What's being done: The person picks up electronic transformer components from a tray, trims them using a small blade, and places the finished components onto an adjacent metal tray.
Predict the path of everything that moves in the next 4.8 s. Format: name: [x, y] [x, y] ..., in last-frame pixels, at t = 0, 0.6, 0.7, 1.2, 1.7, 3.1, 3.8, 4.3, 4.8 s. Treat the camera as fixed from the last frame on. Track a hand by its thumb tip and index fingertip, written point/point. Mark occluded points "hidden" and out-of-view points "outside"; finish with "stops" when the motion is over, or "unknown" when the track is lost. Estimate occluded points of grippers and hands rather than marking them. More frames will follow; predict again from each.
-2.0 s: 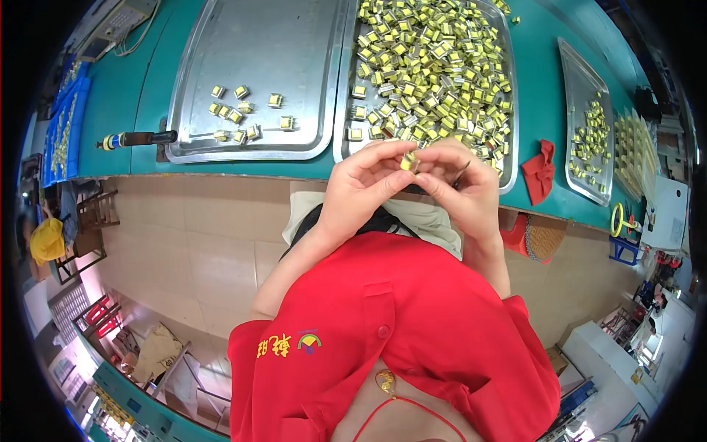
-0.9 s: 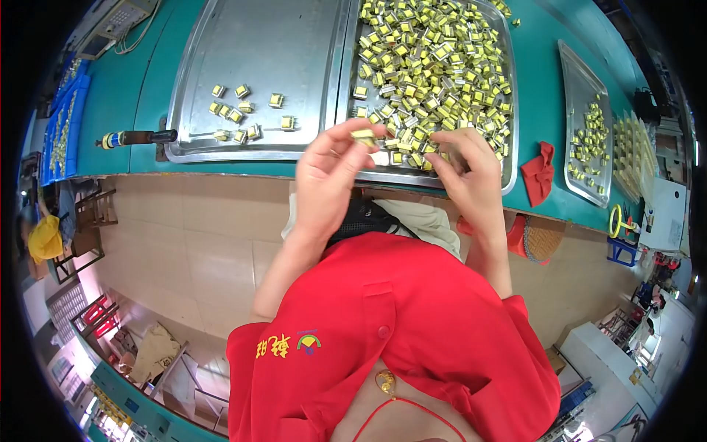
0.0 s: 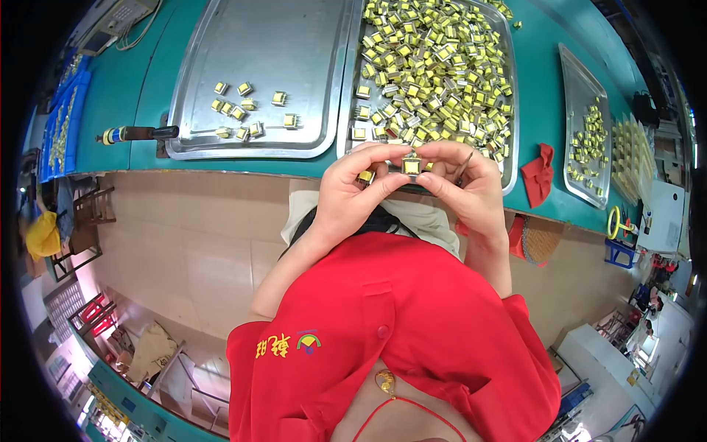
small yellow transformer: [411, 166] [397, 157] [395, 156] [387, 162] [378, 168] [382, 191] [380, 168] stops
small yellow transformer: hidden hidden hidden hidden [428, 160] [408, 162] [405, 163] [387, 169] [387, 166]
small yellow transformer: hidden hidden hidden hidden hidden hidden [446, 170] [438, 167] [420, 169]
thin metal blade tool: [463, 168] [475, 161] [478, 167] [469, 164] [468, 158] [458, 174] [466, 182] [478, 165] [466, 170]
left hand: [403, 181]/[407, 151] [385, 154]/[406, 138] [382, 152]/[405, 137] [391, 163]/[406, 138] [401, 170]/[409, 153] [393, 158]/[413, 145] [408, 176]/[414, 149] stops
right hand: [422, 179]/[422, 150] [448, 162]/[454, 142] [456, 162]/[463, 145] [461, 160]/[461, 150] [437, 154]/[425, 145] [418, 173]/[423, 147] [450, 178]/[454, 161] [450, 164]/[439, 147] [425, 183]/[428, 151]

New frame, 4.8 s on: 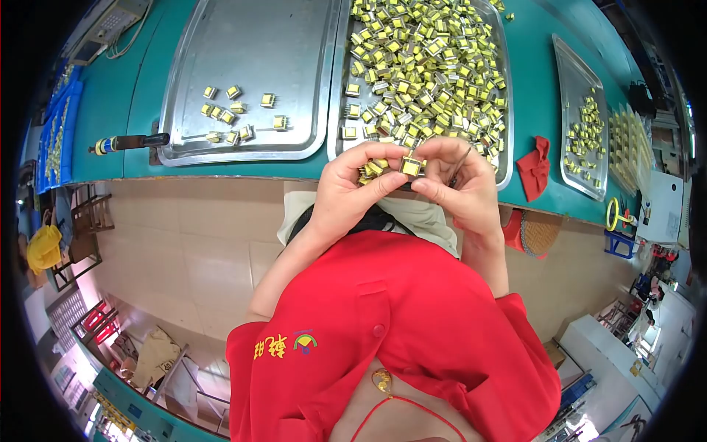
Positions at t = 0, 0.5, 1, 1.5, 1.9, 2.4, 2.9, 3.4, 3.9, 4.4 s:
small yellow transformer: [411, 167] [412, 167] [412, 169] [405, 168] [405, 169] [399, 163] [393, 161] [395, 165] [395, 169] hidden
thin metal blade tool: [458, 167] [461, 170] [451, 180] [454, 176] [452, 175] [448, 159] [417, 171] [416, 175] [414, 176] [451, 182]
left hand: [401, 178]/[405, 153] [401, 179]/[404, 153] [397, 172]/[409, 156] [401, 178]/[411, 155] [402, 180]/[412, 158] [398, 175]/[405, 150] [383, 167]/[387, 148] [381, 166]/[391, 151] [382, 168]/[390, 155] [275, 113]/[267, 90]
right hand: [417, 181]/[419, 148] [418, 180]/[421, 154] [408, 185]/[413, 150] [414, 179]/[418, 158] [412, 178]/[420, 165] [415, 170]/[421, 151] [393, 181]/[433, 181] [394, 180]/[433, 185] [394, 185]/[429, 189] [420, 177]/[437, 185]

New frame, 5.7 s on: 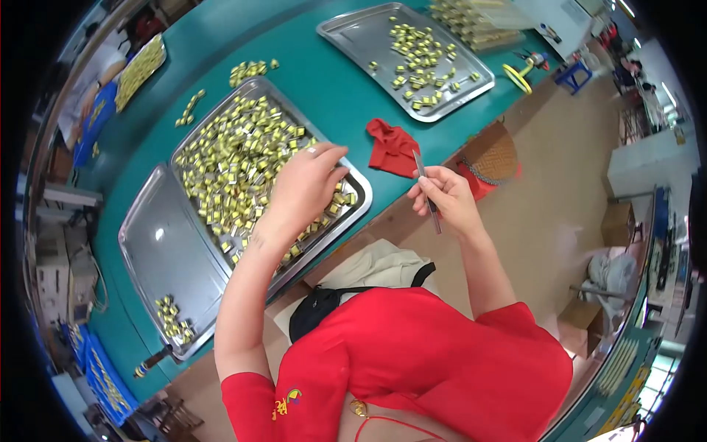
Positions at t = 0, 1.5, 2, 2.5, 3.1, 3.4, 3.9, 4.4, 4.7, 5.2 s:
thin metal blade tool: [426, 192] [433, 200] [445, 186] [359, 202] [246, 227] [242, 219] [233, 225] [228, 233] [225, 241] [230, 234]
left hand: [341, 169]/[342, 151] [416, 160]/[417, 155] [409, 153]/[414, 146] [277, 268]/[276, 261] [241, 363]/[233, 353] outside unknown
right hand: [422, 178]/[413, 176] [428, 185]/[423, 191] [440, 176]/[435, 175] [410, 160]/[407, 159] [249, 234]/[230, 224] [246, 231]/[234, 218] [235, 232]/[233, 224] [234, 238]/[229, 231] [226, 249]/[221, 236] [234, 240]/[232, 234]

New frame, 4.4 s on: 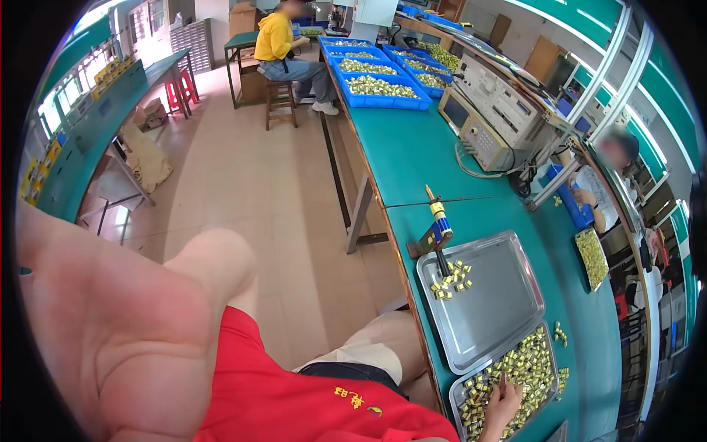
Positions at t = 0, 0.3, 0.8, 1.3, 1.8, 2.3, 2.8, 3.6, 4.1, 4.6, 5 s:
thin metal blade tool: [503, 386] [502, 386] [507, 394] [506, 400] [502, 408] [495, 414] [497, 413] [500, 421] [495, 425] [487, 437] [489, 434]
right hand: [498, 388]/[504, 387] [498, 385]/[506, 382] [502, 395]/[507, 396] [500, 399]/[506, 398] [497, 403]/[499, 407] [491, 408]/[496, 408] [492, 407]/[495, 408] [519, 407]/[502, 418] [521, 409]/[508, 413] [503, 429]/[498, 423] [509, 424]/[501, 422]

